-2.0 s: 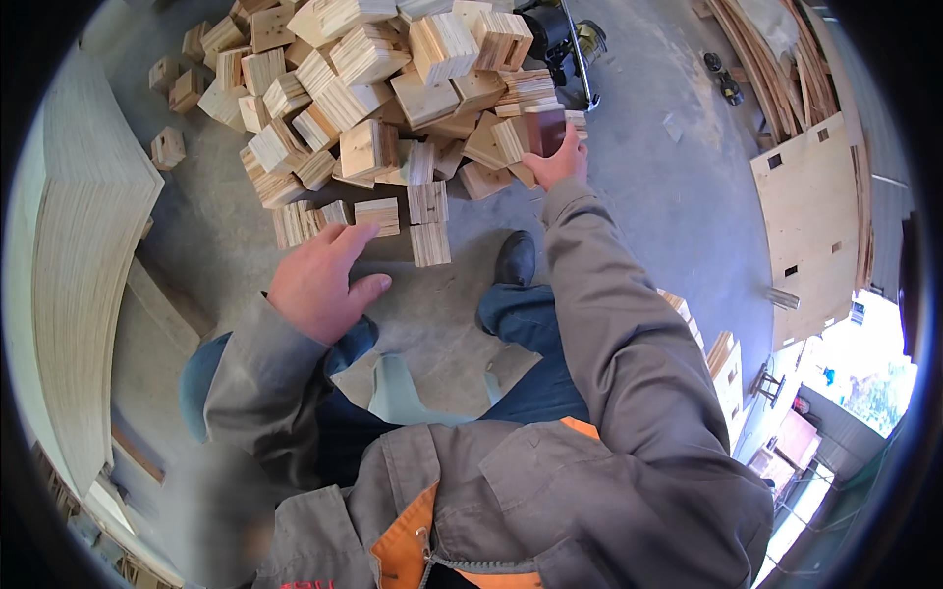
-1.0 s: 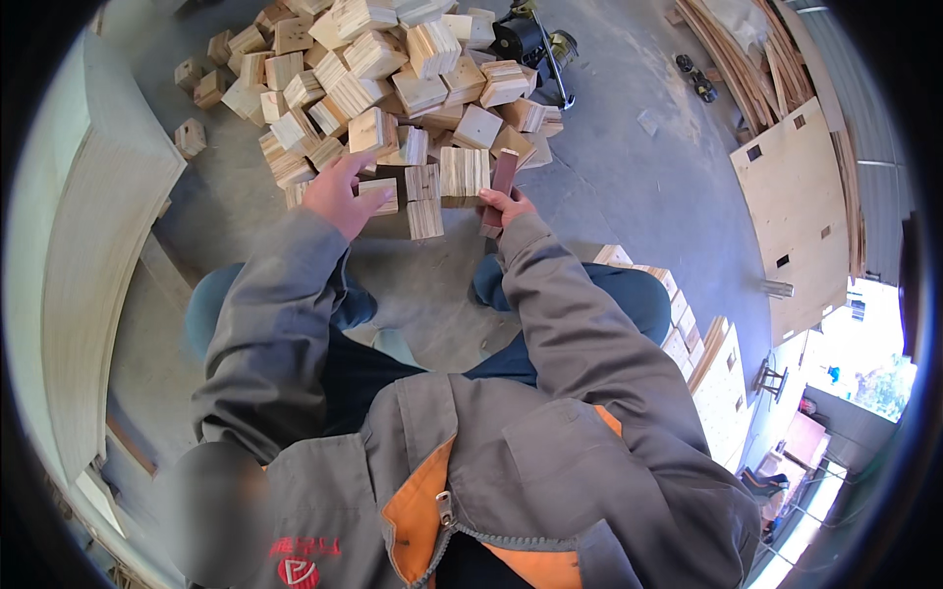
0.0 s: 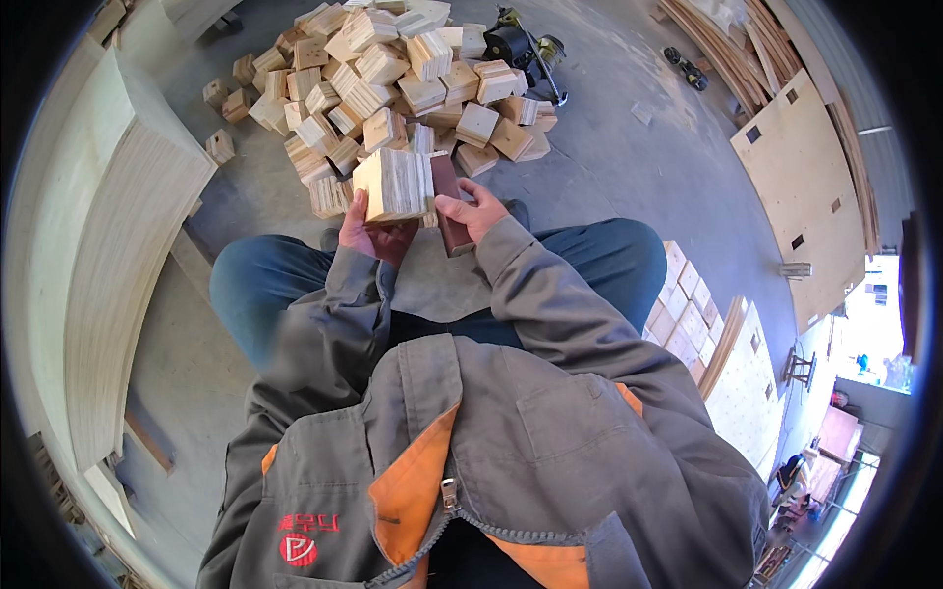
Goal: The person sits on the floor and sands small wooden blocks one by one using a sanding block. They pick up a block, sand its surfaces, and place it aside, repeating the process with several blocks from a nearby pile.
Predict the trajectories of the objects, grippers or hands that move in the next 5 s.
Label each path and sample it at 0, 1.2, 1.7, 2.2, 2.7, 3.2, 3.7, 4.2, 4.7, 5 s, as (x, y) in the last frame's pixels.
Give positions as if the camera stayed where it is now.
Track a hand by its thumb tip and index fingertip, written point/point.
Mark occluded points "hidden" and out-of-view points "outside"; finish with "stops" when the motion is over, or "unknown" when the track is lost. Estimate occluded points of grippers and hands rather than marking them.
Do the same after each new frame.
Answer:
reddish-brown sanding block: (449, 202) (411, 140) (395, 161) (402, 201) (404, 212) (407, 178) (429, 154) (440, 150) (426, 151) (408, 217)
right hand: (438, 198)/(455, 183) (410, 165)/(418, 128) (405, 192)/(408, 150) (413, 230)/(412, 185) (415, 238)/(414, 193) (416, 213)/(420, 168) (426, 186)/(434, 146) (436, 174)/(450, 138) (425, 181)/(433, 142) (418, 244)/(417, 198)

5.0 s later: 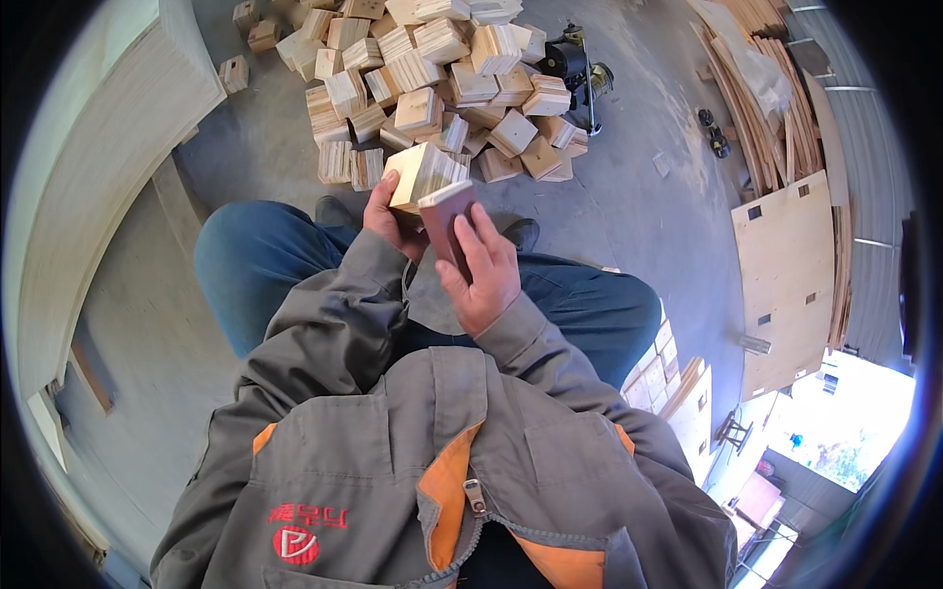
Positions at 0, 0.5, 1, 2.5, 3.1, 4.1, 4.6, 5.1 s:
reddish-brown sanding block: (448, 228) (468, 197) (506, 157) (477, 214) (494, 228) (498, 202) (495, 203) (495, 228)
small layered wooden block: (423, 180) (424, 183) (447, 192) (423, 193) (428, 192) (458, 210) (453, 210) (442, 204)
left hand: (393, 173)/(423, 166) (396, 172)/(424, 166) (414, 172)/(444, 169) (403, 176)/(425, 169) (408, 176)/(430, 169) (444, 197)/(455, 179) (443, 196)/(454, 185) (431, 187)/(444, 182)
right hand: (449, 259)/(465, 213) (461, 232)/(483, 188) (503, 180)/(524, 148) (484, 220)/(490, 193) (499, 232)/(504, 207) (509, 199)/(509, 185) (505, 197)/(503, 179) (508, 225)/(508, 201)

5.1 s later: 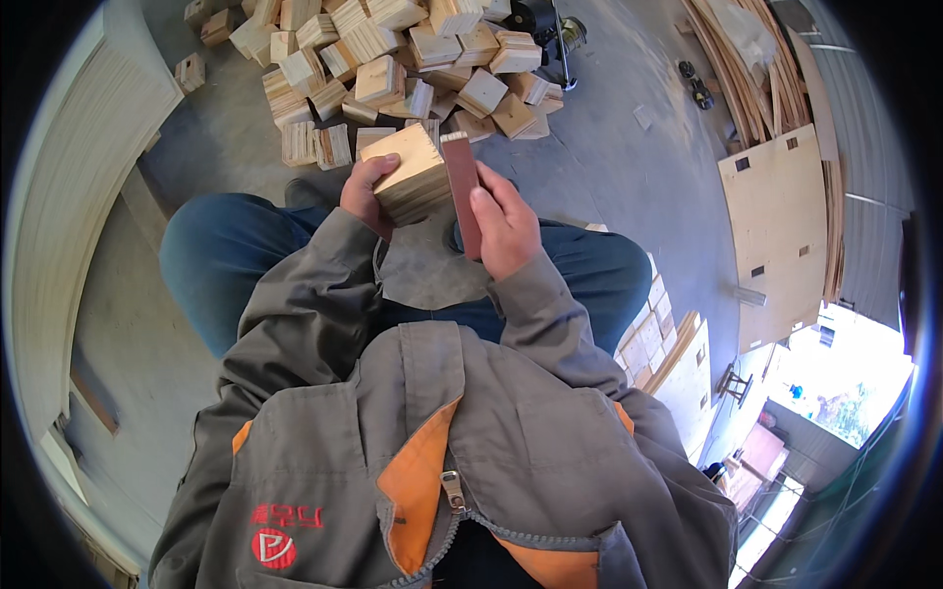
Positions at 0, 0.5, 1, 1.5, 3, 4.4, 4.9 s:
reddish-brown sanding block: (464, 193) (479, 199) (476, 147) (474, 173) (459, 199) (557, 171) (536, 169)
small layered wooden block: (407, 174) (393, 165) (419, 173) (407, 158) (404, 170) (445, 160) (468, 190)
left hand: (392, 157)/(408, 151) (376, 150)/(395, 143) (390, 162)/(414, 147) (411, 164)/(401, 132) (398, 164)/(390, 144) (440, 145)/(447, 145) (457, 171)/(455, 157)
right hand: (478, 189)/(477, 163) (488, 192)/(483, 171) (484, 146)/(487, 134) (477, 205)/(494, 162) (461, 209)/(476, 172) (546, 199)/(561, 182) (529, 189)/(540, 174)

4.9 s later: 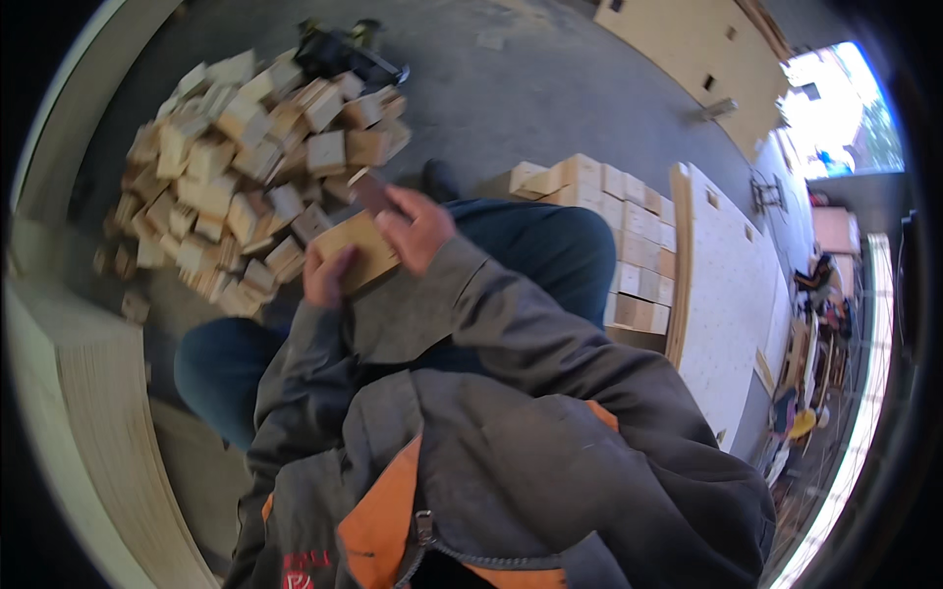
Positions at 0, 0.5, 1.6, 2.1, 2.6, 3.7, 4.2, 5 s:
reddish-brown sanding block: (374, 199) (380, 238) (388, 271) (386, 257) (376, 219) (377, 219) (399, 238) (389, 228)
small layered wooden block: (358, 250) (340, 251) (332, 257) (346, 259) (355, 260) (350, 258) (349, 259) (340, 255)
left hand: (334, 247)/(329, 234) (331, 248)/(323, 237) (329, 251)/(314, 242) (343, 254)/(327, 244) (351, 257)/(331, 244) (350, 259)/(329, 241) (333, 264)/(322, 230) (316, 255)/(335, 242)
right hand: (379, 222)/(386, 195) (383, 244)/(382, 213) (391, 283)/(393, 242) (389, 273)/(389, 231) (380, 239)/(382, 200) (381, 237)/(381, 196) (401, 221)/(390, 215) (396, 217)/(385, 206)

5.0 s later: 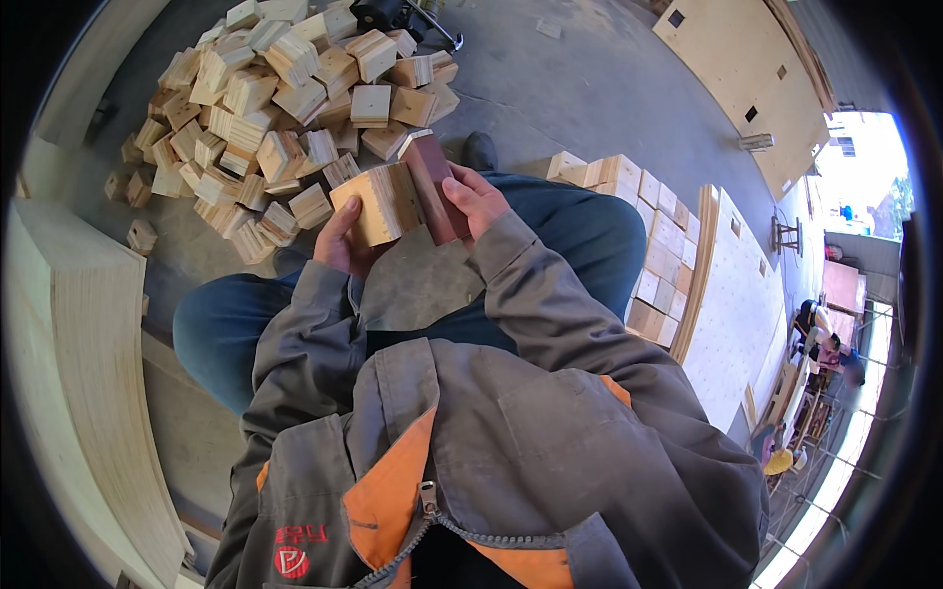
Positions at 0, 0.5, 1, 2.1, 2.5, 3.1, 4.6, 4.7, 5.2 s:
reddish-brown sanding block: (435, 187) (433, 187) (410, 194) (372, 178) (387, 145) (393, 143) (446, 166) (445, 157) (468, 179)
small layered wooden block: (377, 205) (361, 193) (345, 192) (322, 187) (345, 190) (345, 190) (391, 205) (387, 206) (378, 191)
left hand: (355, 200)/(373, 191) (342, 201)/(350, 177) (302, 194)/(342, 173) (298, 193)/(335, 168) (319, 192)/(348, 174) (323, 192)/(350, 173) (363, 200)/(387, 199) (365, 200)/(383, 201) (362, 172)/(378, 179)
right hand: (445, 178)/(434, 165) (446, 180)/(435, 163) (418, 190)/(409, 167) (365, 216)/(379, 161) (372, 174)/(399, 126) (378, 172)/(404, 126) (450, 195)/(450, 162) (444, 187)/(444, 160) (472, 210)/(476, 184)

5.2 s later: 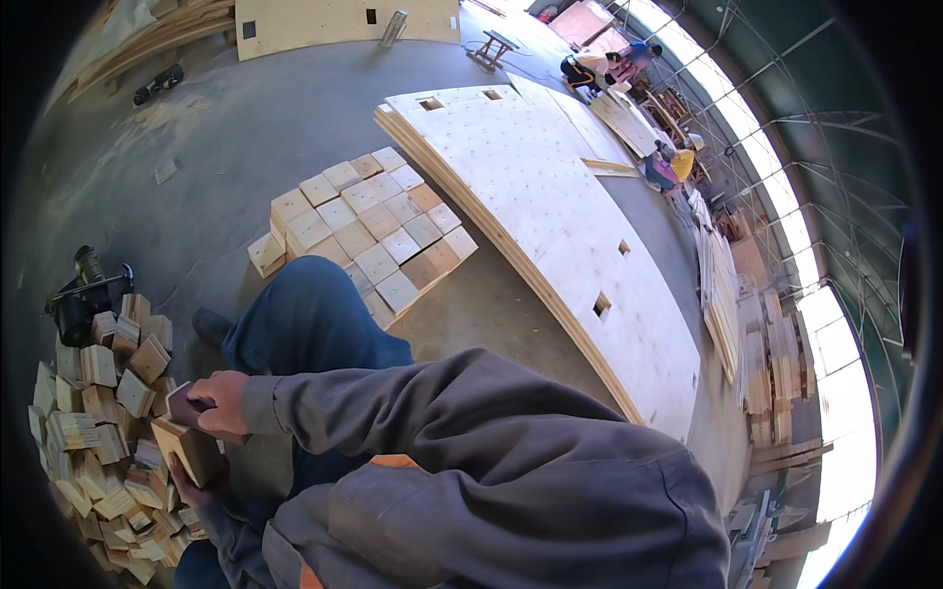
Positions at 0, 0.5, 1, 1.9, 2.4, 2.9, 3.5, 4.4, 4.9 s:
reddish-brown sanding block: (184, 406) (172, 425) (155, 417) (171, 433) (166, 421) (158, 415) (172, 423) (176, 429) (177, 429)
small layered wooden block: (189, 449) (182, 463) (184, 467) (167, 471) (181, 467) (182, 463) (166, 473) stops
left hand: (168, 456)/(182, 441) (176, 477)/(169, 462) (170, 482)/(170, 461) (151, 486)/(157, 469) (161, 478)/(166, 461) (167, 476)/(173, 460) (150, 490)/(153, 474) stops
right hand: (205, 422)/(194, 397) (193, 444)/(178, 415) (177, 440)/(165, 408) (192, 454)/(179, 424) (189, 441)/(178, 411) (179, 434)/(170, 405) (192, 441)/(184, 413) (196, 445)/(186, 416) (197, 447)/(188, 417)

